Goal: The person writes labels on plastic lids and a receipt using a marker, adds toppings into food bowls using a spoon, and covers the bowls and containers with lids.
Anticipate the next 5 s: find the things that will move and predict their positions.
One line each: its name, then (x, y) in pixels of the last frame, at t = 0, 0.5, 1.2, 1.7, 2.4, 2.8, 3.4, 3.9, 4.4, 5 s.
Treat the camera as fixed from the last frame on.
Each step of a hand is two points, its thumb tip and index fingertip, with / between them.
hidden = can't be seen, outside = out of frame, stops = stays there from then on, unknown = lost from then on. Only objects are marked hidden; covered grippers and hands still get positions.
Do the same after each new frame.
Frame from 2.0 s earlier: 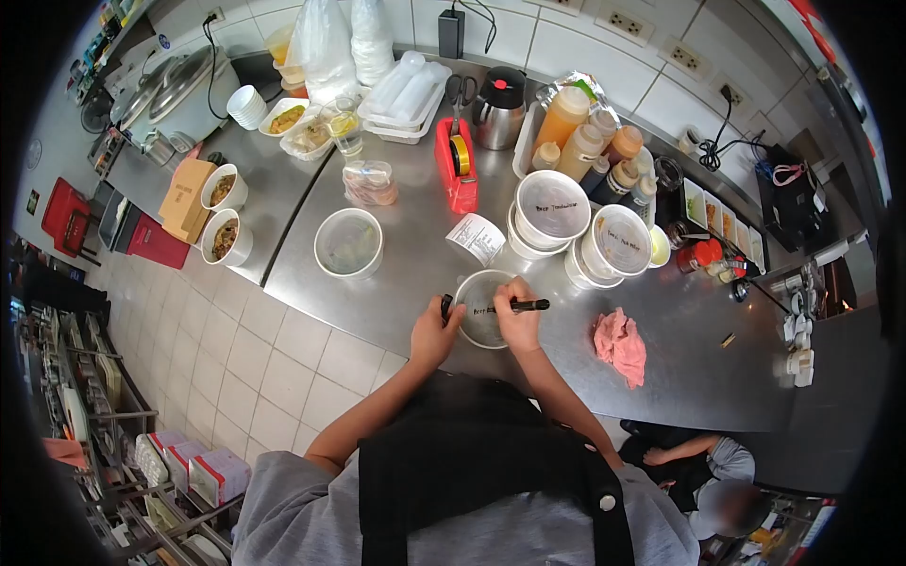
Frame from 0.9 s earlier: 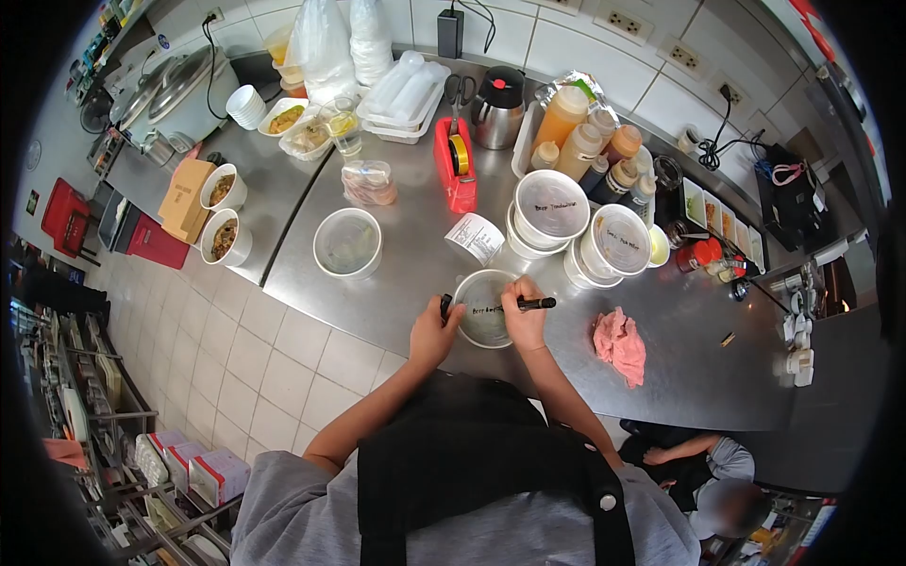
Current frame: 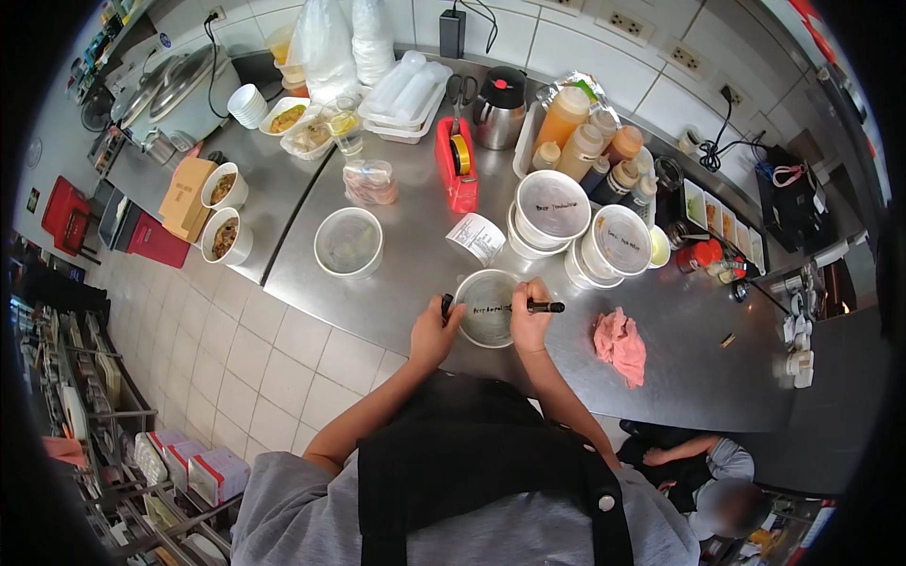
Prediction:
white paper bowl with clear lid: (488, 308) (487, 307) (486, 307) (582, 320) (589, 325) stops
white paper bowl with clear lid: (348, 242) (348, 242) (348, 242) (348, 242) (348, 242) (342, 240) (427, 312) (429, 313) stops
black marker: (538, 307) (536, 305) (537, 302) (635, 321) (509, 300) (479, 317) (502, 305) stops
black marker cap: (446, 304) (444, 304) (442, 302) (545, 317) (478, 325) (452, 303) (466, 306) (478, 309) stops
right hand: (518, 286)/(525, 303) (520, 284)/(528, 304) (524, 282)/(530, 302) (636, 291)/(624, 312) (479, 288)/(484, 311) (465, 313)/(484, 300) (455, 201)/(460, 205) (512, 370)/(514, 374) (500, 353)/(516, 370) (473, 331)/(486, 336)

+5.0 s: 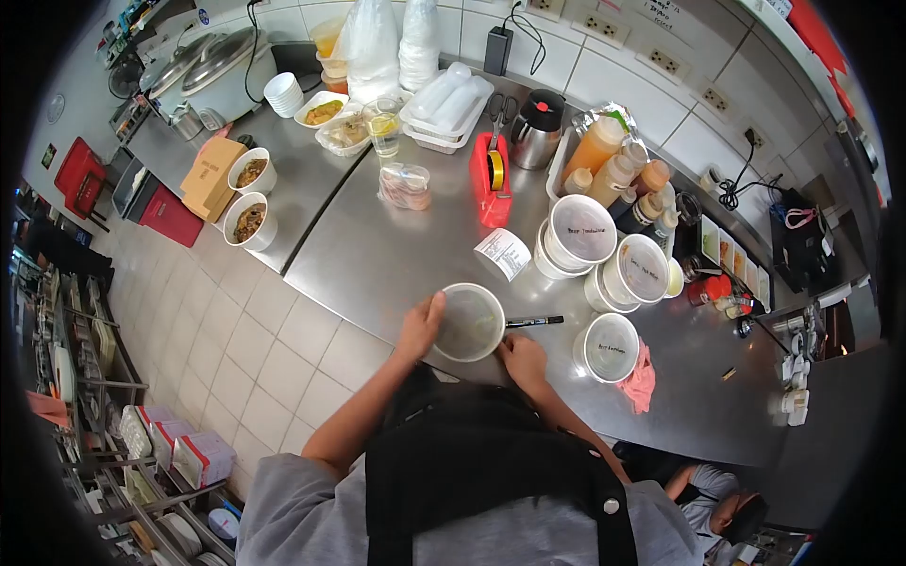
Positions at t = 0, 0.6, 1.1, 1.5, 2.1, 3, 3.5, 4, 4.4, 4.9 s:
white paper bowl with clear lid: (466, 323) (450, 322) (442, 301) (460, 315) (460, 315) (460, 315) (466, 330) (438, 305) (461, 311) (472, 315)
black marker: (535, 321) (535, 321) (535, 321) (535, 321) (535, 321) (535, 321) (535, 321) (535, 321) (535, 321) (563, 315)
black marker cap: (512, 323) (512, 323) (512, 323) (512, 323) (512, 323) (512, 323) (512, 323) (512, 323) (512, 323) (484, 324)
left hand: (436, 294)/(436, 294) (418, 305)/(444, 300) (408, 298)/(430, 290) (436, 299)/(412, 281) (507, 204)/(495, 211) (426, 282)/(417, 251) (449, 309)/(447, 297) (402, 287)/(431, 283) (433, 300)/(430, 298) (476, 306)/(471, 287)
right hand: (497, 344)/(508, 351) (498, 331)/(516, 331) (503, 263)/(482, 276) (497, 190)/(502, 197) (538, 384)/(542, 392) (491, 337)/(504, 345) (498, 339)/(502, 336) (513, 308)/(519, 314) (517, 305)/(523, 300) (544, 299)/(541, 305)

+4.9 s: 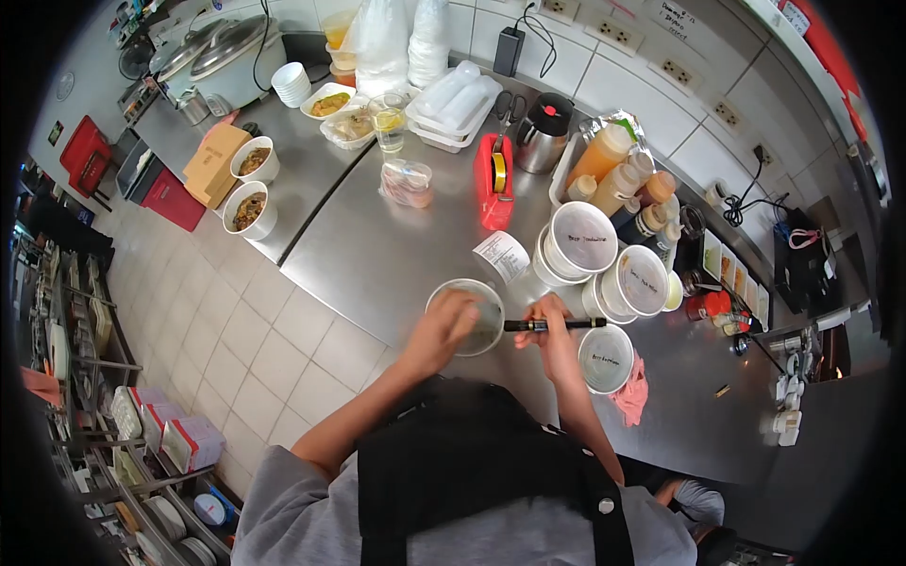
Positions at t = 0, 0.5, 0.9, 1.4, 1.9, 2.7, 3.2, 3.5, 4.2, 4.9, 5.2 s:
black marker: (558, 324) (566, 290) (502, 306) (496, 310) (497, 311) (504, 311) (509, 311) (509, 309) stops
black marker cap: (474, 327) (450, 326) (434, 325) stops
left hand: (469, 310)/(466, 290) (418, 298)/(417, 323) (452, 323)/(438, 334) stops
right hand: (540, 307)/(536, 312) (553, 266)/(545, 280) (471, 295)/(485, 312) (466, 304)/(481, 315) (469, 303)/(485, 314) (475, 303)/(490, 313) (483, 301)/(497, 311) (482, 301)/(497, 311) (487, 299)/(501, 311) (492, 301)/(503, 310) (497, 298)/(507, 309)

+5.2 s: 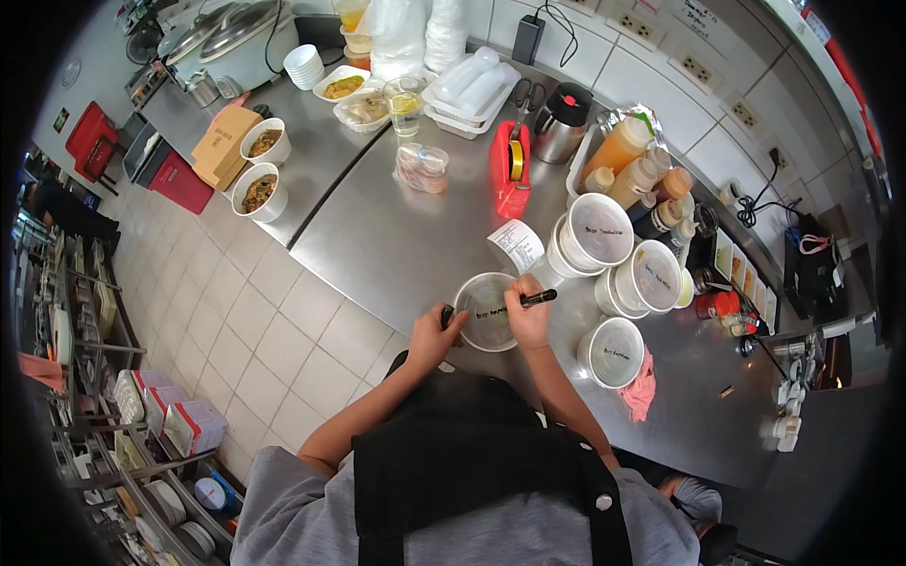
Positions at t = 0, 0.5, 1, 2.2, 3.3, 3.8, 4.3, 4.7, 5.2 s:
white paper bowl with clear lid: (488, 311) (490, 311) (491, 311) (498, 307) (635, 348) stops
black marker: (532, 300) (535, 300) (546, 301) (562, 321) (668, 361) (563, 348) (611, 317) (552, 318) (535, 321)
black marker cap: (446, 314) (446, 314) (446, 314) hidden hidden (529, 343) (496, 300) stops
white paper receipt: (517, 245) (517, 245) (517, 245) (517, 245) (523, 253) (530, 303) (528, 306) (518, 303) (518, 295)
left hand: (466, 314)/(453, 324) (466, 314)/(453, 324) (466, 314)/(451, 325) (504, 333)/(502, 313) (525, 264)/(524, 258) (535, 355)/(540, 339) (509, 317)/(505, 306) (507, 324)/(510, 303) (507, 325)/(510, 301)
right hand: (512, 287)/(522, 299) (515, 285)/(526, 299) (522, 282)/(531, 299) (538, 315)/(531, 293) (655, 370)/(652, 367) (541, 323)/(534, 339) (604, 279)/(584, 292) (536, 293)/(537, 312) (520, 300)/(525, 314)

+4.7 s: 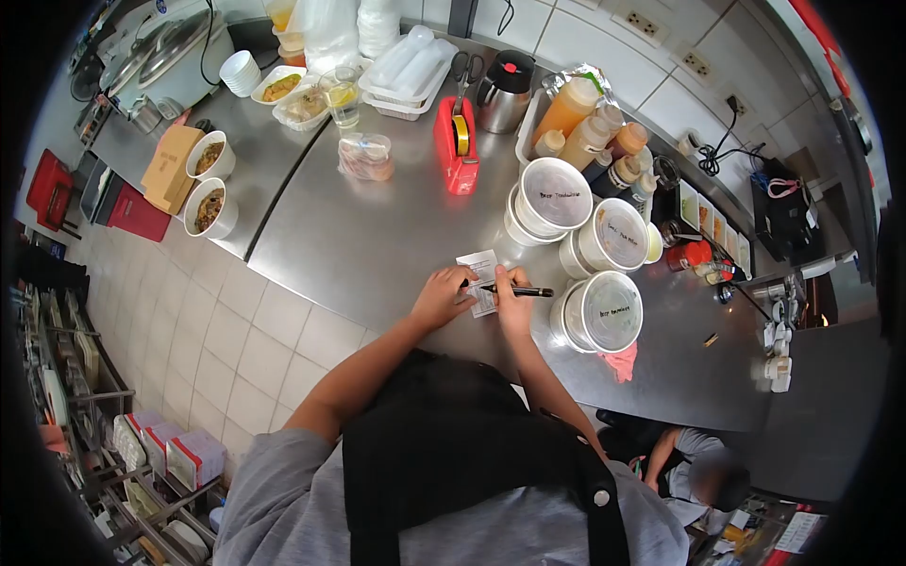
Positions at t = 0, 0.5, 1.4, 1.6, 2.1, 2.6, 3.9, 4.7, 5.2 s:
black marker: (518, 290) (501, 296) (505, 293) (519, 294) (526, 306) (525, 306) (525, 298) (506, 297) (530, 269)
right hand: (498, 268)/(502, 286) (483, 276)/(490, 290) (484, 276)/(492, 291) (500, 273)/(504, 291) (509, 284)/(511, 301) (508, 283)/(511, 301) (507, 279)/(510, 297) (487, 280)/(494, 295) (511, 245)/(513, 270)

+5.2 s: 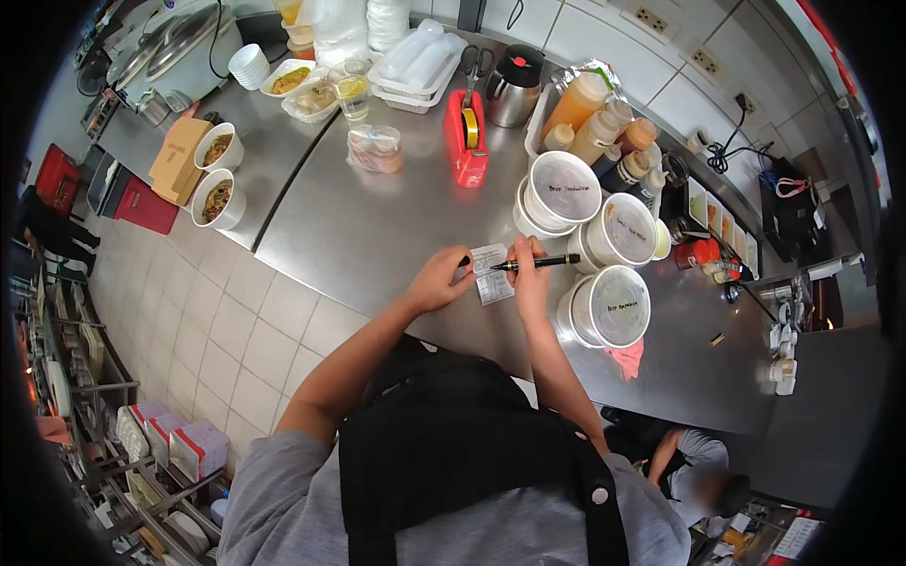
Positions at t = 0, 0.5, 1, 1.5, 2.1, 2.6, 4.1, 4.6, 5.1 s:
black marker: (538, 262) (513, 255) (446, 258) (433, 221) (470, 219) stops
black marker cap: (464, 262) (466, 272) (412, 277) (428, 209) (459, 200) (459, 200) (459, 200) (459, 200) hidden
open white bowl of brown food: (217, 200) (217, 200) (217, 200) (217, 200) (279, 214) (413, 249) (421, 257) stops
clear jar with red lid: hidden hidden hidden hidden (731, 272) (731, 272) (593, 365) (624, 369) (653, 380)
left hand: (473, 279)/(468, 265) (471, 283)/(462, 277) (418, 288)/(411, 280) (219, 222)/(218, 225) (258, 231)/(263, 236) (373, 262)/(374, 267) (653, 426)/(666, 380) (684, 427)/(692, 390) (705, 406)/(694, 372)
right hand: (520, 237)/(521, 262) (493, 228)/(488, 257) (402, 248)/(401, 264) (431, 233)/(440, 223) (707, 298)/(707, 288) (702, 314)/(713, 310) (674, 398)/(706, 376) (753, 364)/(756, 328) (751, 264)/(753, 264)

